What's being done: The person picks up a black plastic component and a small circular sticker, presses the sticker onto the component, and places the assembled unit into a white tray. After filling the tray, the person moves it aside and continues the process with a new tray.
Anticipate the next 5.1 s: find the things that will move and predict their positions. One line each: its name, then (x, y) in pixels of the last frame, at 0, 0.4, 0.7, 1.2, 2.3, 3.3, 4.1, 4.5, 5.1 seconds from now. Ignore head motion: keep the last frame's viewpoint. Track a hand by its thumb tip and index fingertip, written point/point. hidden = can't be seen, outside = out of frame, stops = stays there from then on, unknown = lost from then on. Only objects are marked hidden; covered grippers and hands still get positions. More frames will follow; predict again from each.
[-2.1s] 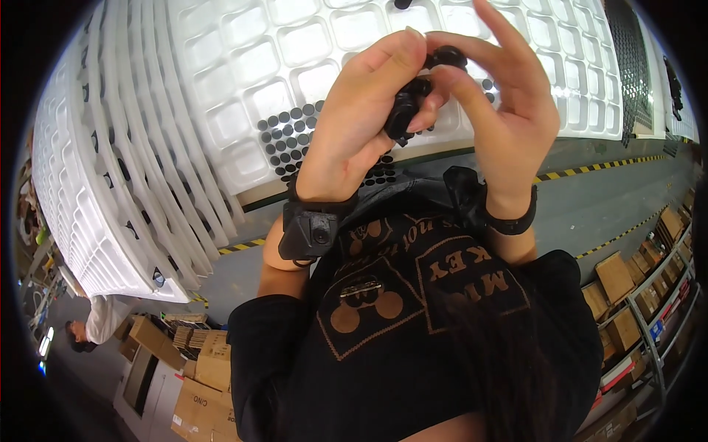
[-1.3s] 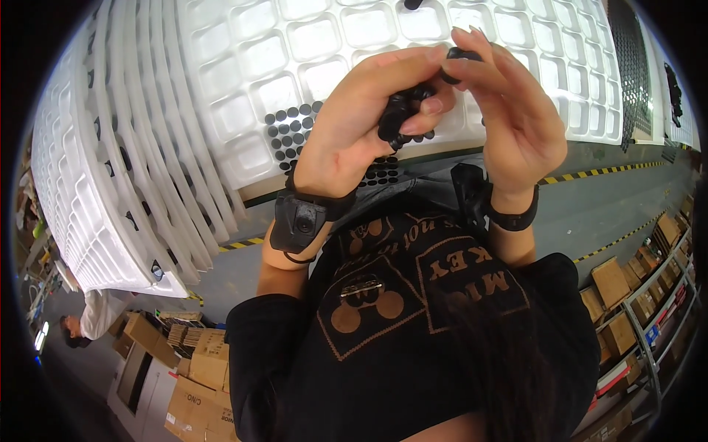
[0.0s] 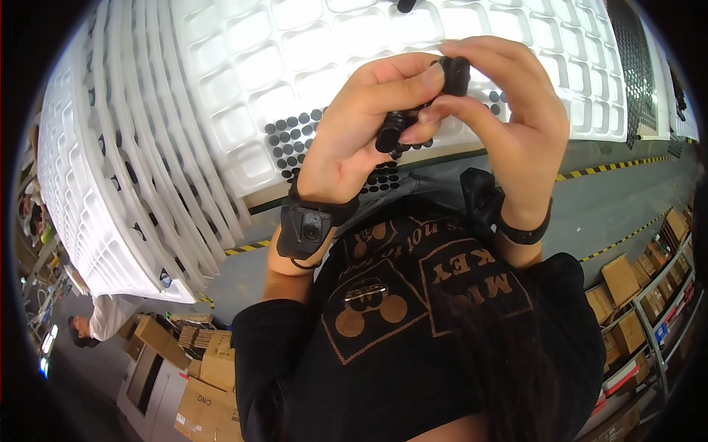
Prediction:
handful of black plastic components: (396, 127) (394, 120) (395, 119) (402, 126) (403, 101) (411, 67) (415, 89) (409, 90) (400, 107)
black oval plastic component: (455, 76) (485, 41) hidden hidden hidden hidden hidden hidden hidden
black oval plastic component: hidden (441, 63) (442, 59) (453, 75) hidden hidden hidden hidden hidden
left hand: (435, 67)/(458, 86) (427, 52)/(454, 69) (426, 52)/(463, 68) (438, 61)/(466, 65) (399, 43)/(440, 49) (386, 26)/(443, 34) (416, 57)/(451, 51) (411, 61)/(449, 54) (409, 68)/(445, 73)
right hand: (462, 86)/(459, 48) (498, 87)/(506, 58) (491, 106)/(495, 94) (472, 68)/(473, 61) (503, 57)/(517, 29) (516, 89)/(522, 73) (478, 76)/(486, 53) (456, 65)/(459, 51) (441, 87)/(443, 48)

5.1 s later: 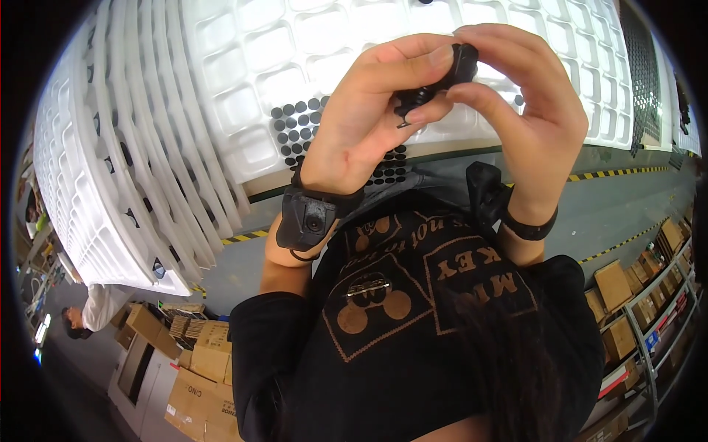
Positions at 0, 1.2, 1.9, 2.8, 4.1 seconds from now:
left hand: (440, 49)/(472, 59) (441, 41)/(469, 43) (446, 52)/(472, 57) (455, 57)/(478, 69) (443, 42)/(478, 54)
right hand: (469, 72)/(477, 34) (511, 108)/(518, 104) (494, 72)/(496, 62) (475, 88)/(475, 39) (525, 100)/(530, 99)

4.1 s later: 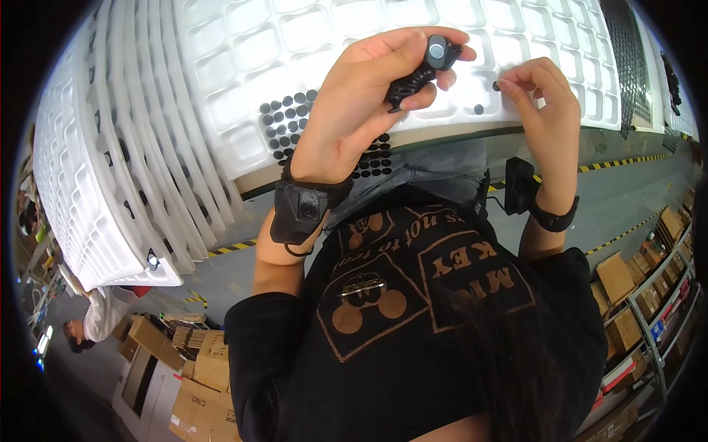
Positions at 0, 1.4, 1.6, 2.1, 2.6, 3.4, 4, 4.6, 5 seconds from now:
handful of black plastic components: (415, 77) (413, 82) (415, 77) (400, 90) (398, 87) (405, 95) (401, 94) (314, 24) (365, 68)
clear sheet of round black stickers: (299, 130) (299, 130) (299, 130) (299, 130) (299, 130) (299, 130) (299, 130) (299, 130) (395, 99)
left hand: (422, 28)/(459, 40) (422, 28)/(456, 40) (424, 26)/(458, 41) (428, 31)/(456, 44) (425, 35)/(444, 36) (443, 51)/(459, 42) (438, 49)/(456, 43) outside (368, 34)/(395, 14)
right hand: (510, 84)/(515, 83) (445, 48)/(446, 33) (447, 45)/(448, 22) (464, 54)/(453, 20) (512, 61)/(524, 37) (479, 66)/(481, 55) (487, 55)/(497, 19) (489, 90)/(479, 44) (484, 95)/(473, 49)

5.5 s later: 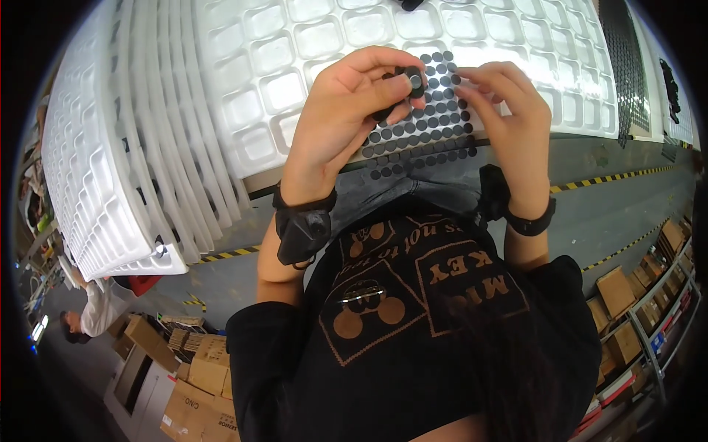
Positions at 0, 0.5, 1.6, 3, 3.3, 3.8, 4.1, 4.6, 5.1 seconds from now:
handful of black plastic components: (396, 93) (406, 99) (395, 96) (394, 99) (389, 100) (399, 97) (406, 98) (424, 90) (431, 88)
clear sheet of round black stickers: (425, 119) (428, 123) (428, 123) (428, 123) (428, 123) (428, 123) (432, 129) (446, 131) (445, 131)
left hand: (404, 73)/(424, 63) (416, 77)/(431, 70) (410, 67)/(425, 60) (411, 77)/(426, 72) (410, 71)/(426, 66) (412, 84)/(438, 72) (419, 89)/(449, 73) (441, 93)/(457, 87) (424, 75)/(445, 71)
right hand: (471, 95)/(467, 76) (471, 81)/(476, 69) (449, 79)/(454, 46) (431, 89)/(435, 82) (422, 91)/(421, 68) (468, 59)/(469, 45) (461, 63)/(462, 56) (476, 70)/(479, 64) (474, 79)/(477, 71)

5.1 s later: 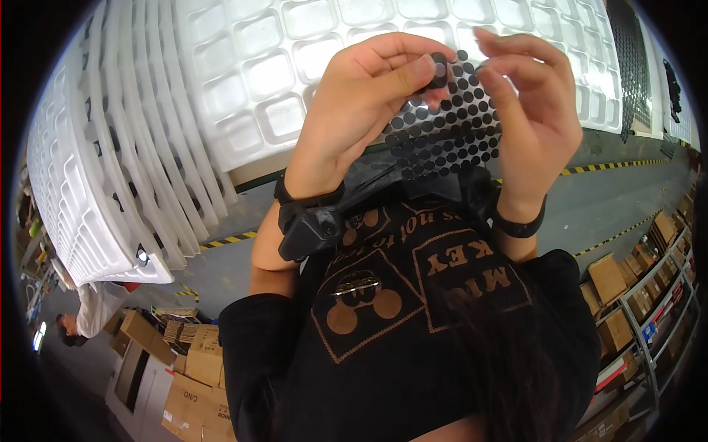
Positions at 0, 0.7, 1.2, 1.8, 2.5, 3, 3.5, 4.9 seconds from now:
handful of black plastic components: (434, 73) (439, 80) (441, 73) (446, 67) (456, 77) (457, 74) (447, 69) (470, 82)
left hand: (428, 59)/(449, 55) (439, 66)/(448, 55) (443, 63)/(445, 54) (449, 68)/(458, 50) (457, 70)/(467, 57) (447, 63)/(467, 52) (447, 66)/(464, 52) (464, 82)/(475, 64)
right hand: (483, 66)/(487, 57) (460, 72)/(463, 50) (510, 69)/(518, 41) (471, 56)/(476, 51) (477, 84)/(485, 69) (466, 95)/(479, 45) (508, 68)/(528, 31) (491, 79)/(511, 49)

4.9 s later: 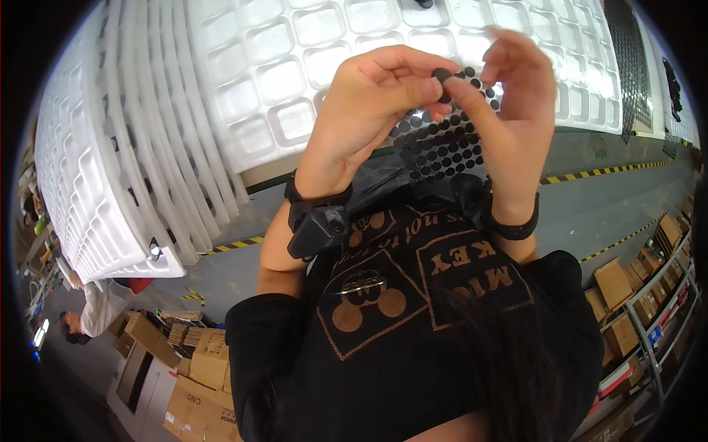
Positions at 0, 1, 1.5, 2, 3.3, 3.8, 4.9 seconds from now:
clear sheet of round black stickers: (448, 133) (387, 96) (396, 80) (395, 78) (407, 75) (406, 79) (396, 101)
empty white plastic tray: (66, 171) (66, 171) (104, 100) (88, 138) (84, 232) (82, 245) (82, 245)
left hand: (436, 85)/(448, 67) (57, 290)/(56, 283) (81, 248)/(79, 263) (85, 302)/(85, 292) (124, 281)/(126, 269) (106, 256)/(107, 235) (89, 121)/(89, 105)
right hand: (464, 81)/(481, 48) (428, 65)/(436, 32) (435, 56)/(442, 31) (436, 52)/(444, 30) (445, 50)/(449, 31) (448, 52)/(453, 32) (430, 70)/(433, 52)

